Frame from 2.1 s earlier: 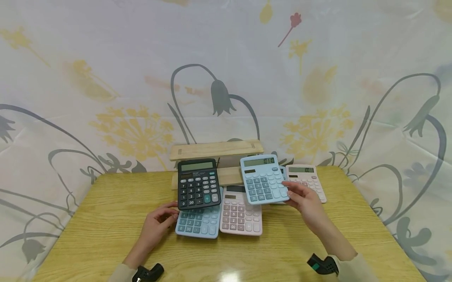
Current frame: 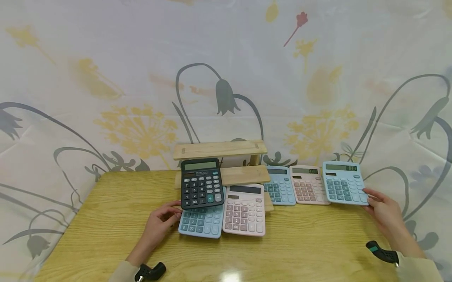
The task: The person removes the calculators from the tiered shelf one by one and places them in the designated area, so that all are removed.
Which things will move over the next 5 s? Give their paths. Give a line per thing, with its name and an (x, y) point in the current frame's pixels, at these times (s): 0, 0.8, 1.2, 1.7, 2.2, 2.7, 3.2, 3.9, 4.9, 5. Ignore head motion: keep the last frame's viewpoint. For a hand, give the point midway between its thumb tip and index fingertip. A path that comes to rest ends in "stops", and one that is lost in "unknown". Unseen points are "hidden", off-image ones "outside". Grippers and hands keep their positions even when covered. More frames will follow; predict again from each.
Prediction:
right hand: (363, 191) (371, 196) (366, 194) (362, 194) (359, 198) (359, 199) (361, 197) (362, 194) (303, 194) (297, 195)

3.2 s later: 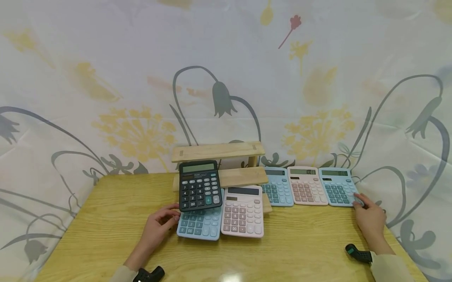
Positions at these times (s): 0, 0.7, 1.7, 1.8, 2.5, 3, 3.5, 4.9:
right hand: (359, 197) (360, 194) (301, 195) (295, 196) (265, 200) (246, 204) (228, 198) (221, 193)

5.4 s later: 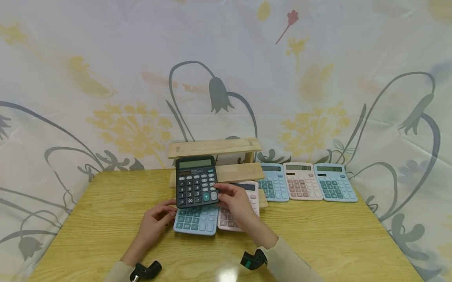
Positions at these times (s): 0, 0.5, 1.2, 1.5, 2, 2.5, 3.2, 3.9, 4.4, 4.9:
black calculator: (197, 181) (206, 178) (234, 176) (248, 176) (270, 177) (286, 183) (296, 202) (293, 216) stops
right hand: (218, 189) (228, 187) (254, 186) (268, 187) (290, 188) (305, 194) (317, 212) (313, 224) stops

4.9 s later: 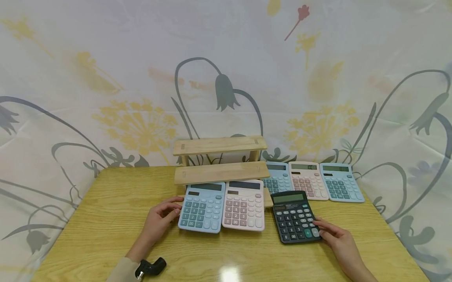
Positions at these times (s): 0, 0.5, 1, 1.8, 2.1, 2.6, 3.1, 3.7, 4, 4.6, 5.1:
right hand: (317, 225) (317, 225) (317, 223) (310, 230) (309, 229) (309, 227) (310, 227) (311, 226) (311, 226) (311, 227) (314, 224)

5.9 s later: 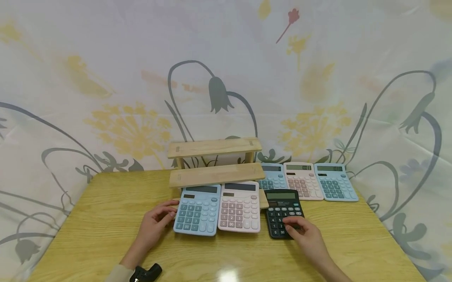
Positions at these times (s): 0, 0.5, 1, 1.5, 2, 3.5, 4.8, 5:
pink calculator: (239, 206) (239, 206) (239, 206) (239, 206) (240, 206) (244, 208) (254, 211) (257, 212)
right hand: (285, 222) (270, 221) (262, 218) (258, 216) (258, 215) (263, 217) (273, 221) (276, 222)

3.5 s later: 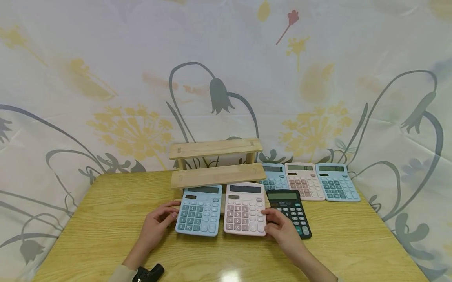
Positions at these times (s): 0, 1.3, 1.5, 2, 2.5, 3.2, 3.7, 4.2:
pink calculator: (246, 208) (255, 212) (259, 212) (266, 213) (272, 211) (287, 207) (297, 207) (308, 206)
right hand: (265, 217) (274, 221) (278, 222) (286, 222) (293, 220) (307, 218) (316, 217) (326, 217)

